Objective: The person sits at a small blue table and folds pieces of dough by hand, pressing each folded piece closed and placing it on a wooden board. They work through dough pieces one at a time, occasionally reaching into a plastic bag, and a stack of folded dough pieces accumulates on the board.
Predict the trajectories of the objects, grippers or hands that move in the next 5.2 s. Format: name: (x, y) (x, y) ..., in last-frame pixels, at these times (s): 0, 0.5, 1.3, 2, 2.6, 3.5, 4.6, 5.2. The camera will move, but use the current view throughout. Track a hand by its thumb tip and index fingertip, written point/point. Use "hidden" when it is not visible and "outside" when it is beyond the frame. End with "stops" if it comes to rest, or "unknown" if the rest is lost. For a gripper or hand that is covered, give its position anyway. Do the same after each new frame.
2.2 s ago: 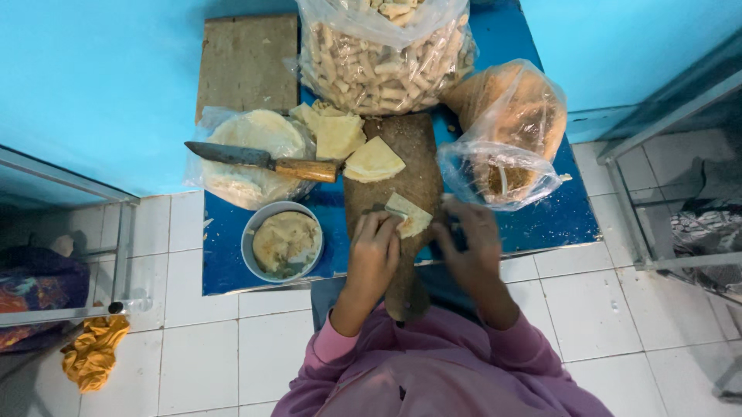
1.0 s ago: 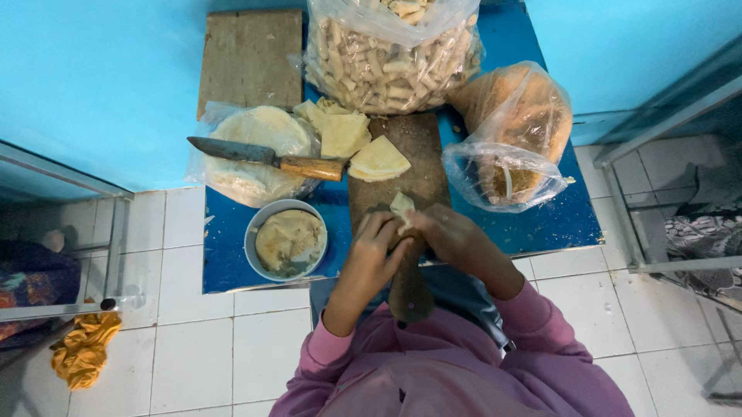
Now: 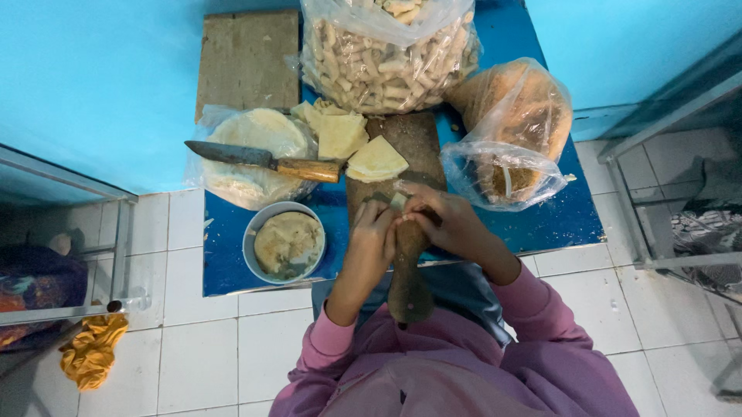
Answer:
thin triangular dough wrapper: (399, 205) (399, 204) (388, 189) hidden hidden hidden hidden hidden
thin triangular dough wrapper: hidden hidden hidden hidden (383, 156) (441, 175) (424, 211) (424, 211)
left hand: (396, 222)/(397, 215) (392, 214)/(398, 208) (389, 205)/(377, 176) (401, 216)/(380, 187) (394, 212)/(382, 192) (407, 186)/(386, 152) (395, 210)/(397, 180) (397, 218)/(395, 192)
right hand: (414, 217)/(405, 187) (411, 219)/(400, 195) (399, 198)/(394, 174) (437, 99)/(473, 32) (408, 147)/(402, 129) (454, 180)/(453, 143) (340, 248)/(332, 241) (341, 254)/(333, 244)

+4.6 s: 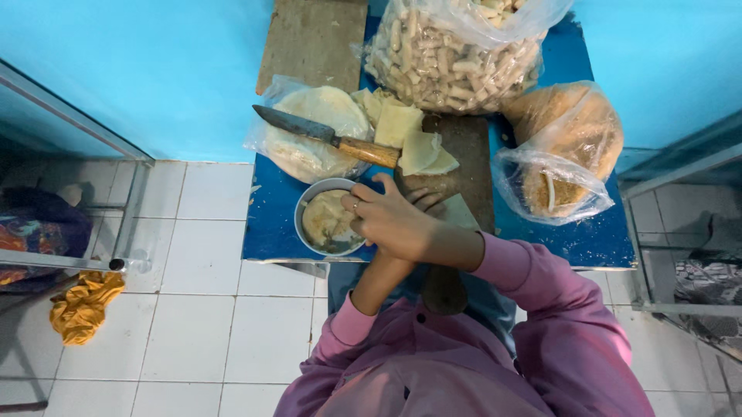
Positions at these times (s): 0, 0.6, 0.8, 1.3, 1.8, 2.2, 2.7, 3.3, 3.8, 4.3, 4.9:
small white plastic spoon: (552, 195) (552, 195) (552, 195) (552, 195) (552, 195) (550, 191) (548, 186) (580, 192) (570, 201) (574, 215) (472, 226)
left hand: (427, 209)/(433, 181) (428, 217)/(431, 192) (432, 216)/(438, 195) (429, 229)/(434, 219) (428, 229)/(430, 220) (426, 230)/(429, 219) (423, 229)/(426, 220) (421, 230)/(426, 220) (419, 229)/(422, 219) (423, 230)/(426, 223) (429, 227)/(433, 222)
right hand: (371, 236)/(365, 228) (374, 241)/(370, 230) (372, 241)/(370, 230) (467, 212)/(455, 192) (459, 222)/(456, 201) (514, 213)/(524, 198) (543, 199)/(553, 189) (570, 195)/(600, 183) (572, 208)/(604, 194) (594, 226)/(631, 217) (490, 250)/(492, 247)

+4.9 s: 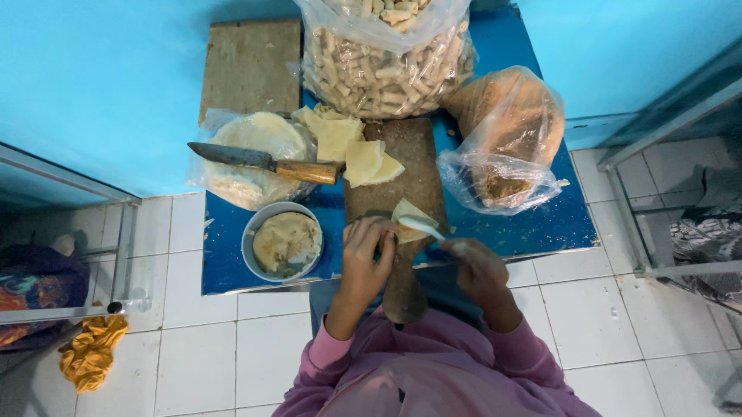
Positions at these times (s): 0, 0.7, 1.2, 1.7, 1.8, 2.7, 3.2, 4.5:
small white plastic spoon: (424, 228) (512, 200) stops
thin triangular dough wrapper: (413, 220) (415, 221) (413, 222) (409, 217) (409, 216) (407, 215) (406, 210) (396, 196)
left hand: (391, 233)/(393, 228) (399, 233)/(401, 222) (399, 235)/(401, 224) (402, 235)/(402, 223) (401, 236)/(404, 222) (399, 225)/(400, 218) (402, 231)/(402, 223) (389, 207)/(388, 187)
right hand: (459, 247)/(457, 244) (471, 225)/(488, 201) (432, 226)/(456, 200) (411, 236)/(426, 211) (411, 238)/(425, 210) (418, 224)/(422, 191) (417, 229)/(412, 202) (411, 210)/(401, 178)

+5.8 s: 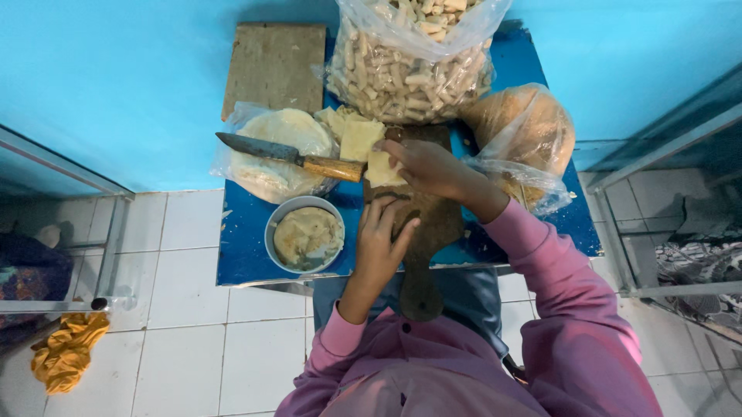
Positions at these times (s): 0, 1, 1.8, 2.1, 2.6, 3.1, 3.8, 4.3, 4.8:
small round bowl of paste: (304, 235) (304, 235) (304, 235) (304, 235) (330, 238) (317, 234) (317, 234) (323, 234) (312, 233)
thin triangular dough wrapper: (384, 168) (421, 213) (419, 210) (418, 211) (427, 207) (427, 207) (427, 207) (427, 207) (419, 212)
thin triangular dough wrapper: hidden (429, 238) (398, 222) (379, 218) stops
left hand: (416, 221)/(406, 201) (423, 217)/(418, 205) (399, 236)/(388, 208) (337, 259)/(271, 227) (349, 269)/(307, 230) (343, 259)/(320, 231) (346, 262)/(324, 232) (345, 264)/(294, 221) (413, 267)/(403, 240)
right hand: (396, 167)/(379, 147) (439, 220)/(418, 163) (435, 218)/(423, 198) (433, 232)/(421, 206) (405, 242)/(382, 229) (385, 253)/(360, 235) (361, 249)/(338, 241) (403, 226)/(372, 220) (445, 218)/(425, 195)

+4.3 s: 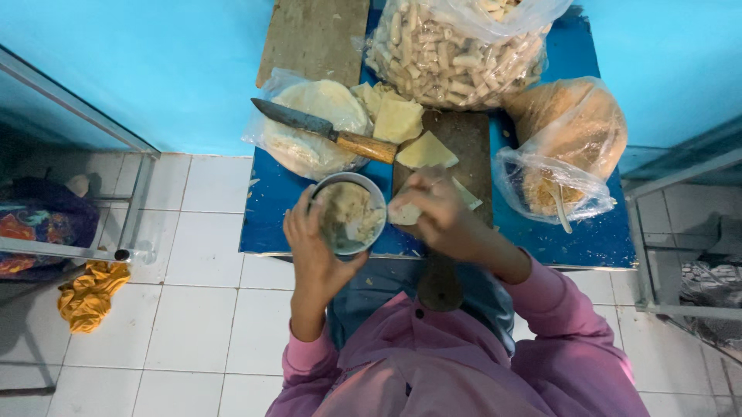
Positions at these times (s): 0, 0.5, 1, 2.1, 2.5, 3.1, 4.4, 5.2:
small white plastic spoon: (560, 208) (560, 208) (560, 208) (563, 198) (568, 200) (524, 214) (563, 207) (563, 207)
thin triangular dough wrapper: (467, 196) (446, 201) (448, 202) (498, 188) (457, 211) stops
left hand: (365, 245)/(320, 197) (434, 257)/(429, 229) (434, 218)/(427, 201) (474, 186)/(474, 182) (432, 213)/(431, 197) (427, 225)/(428, 205) (437, 226)/(443, 214) (437, 232)/(446, 219)
right hand: (428, 214)/(398, 205) (471, 210)/(454, 185) (463, 207)/(448, 185) (555, 204)/(569, 194) (575, 207)/(586, 200) (552, 227)/(572, 216) (484, 224)/(503, 206) (466, 218)/(485, 185)

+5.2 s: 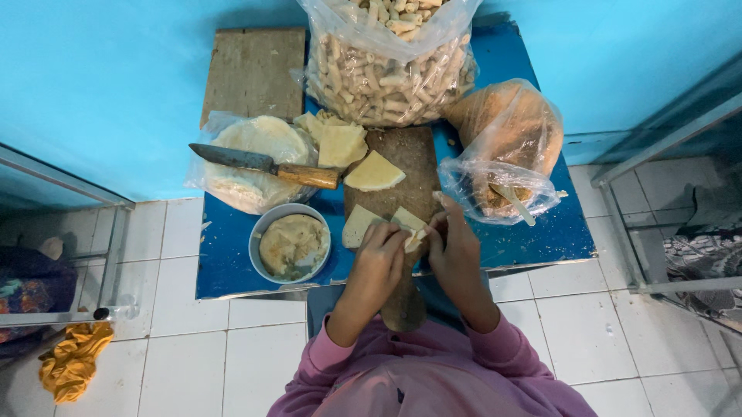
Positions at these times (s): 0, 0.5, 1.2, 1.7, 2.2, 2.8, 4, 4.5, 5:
thin triangular dough wrapper: (409, 227) (404, 224) (405, 224) (404, 222) (403, 217) (402, 210) hidden hidden hidden
thin triangular dough wrapper: (359, 226) (359, 226) (359, 226) (359, 226) (359, 226) (359, 226) (383, 229) (407, 225) (401, 224)
left hand: (401, 248)/(408, 233) (402, 245)/(405, 230) (403, 245)/(405, 234) (399, 243)/(401, 232) (396, 232)/(401, 226) (393, 223)/(394, 218) (376, 235)/(371, 206) (398, 224)/(384, 188) (395, 225)/(378, 189)
right hand: (430, 229)/(440, 194) (413, 242)/(428, 211) (418, 249)/(417, 215) (414, 237)/(413, 216) (413, 231)/(409, 202) (412, 222)/(405, 197) (441, 176)/(461, 121) (424, 223)/(429, 179) (411, 237)/(404, 221)

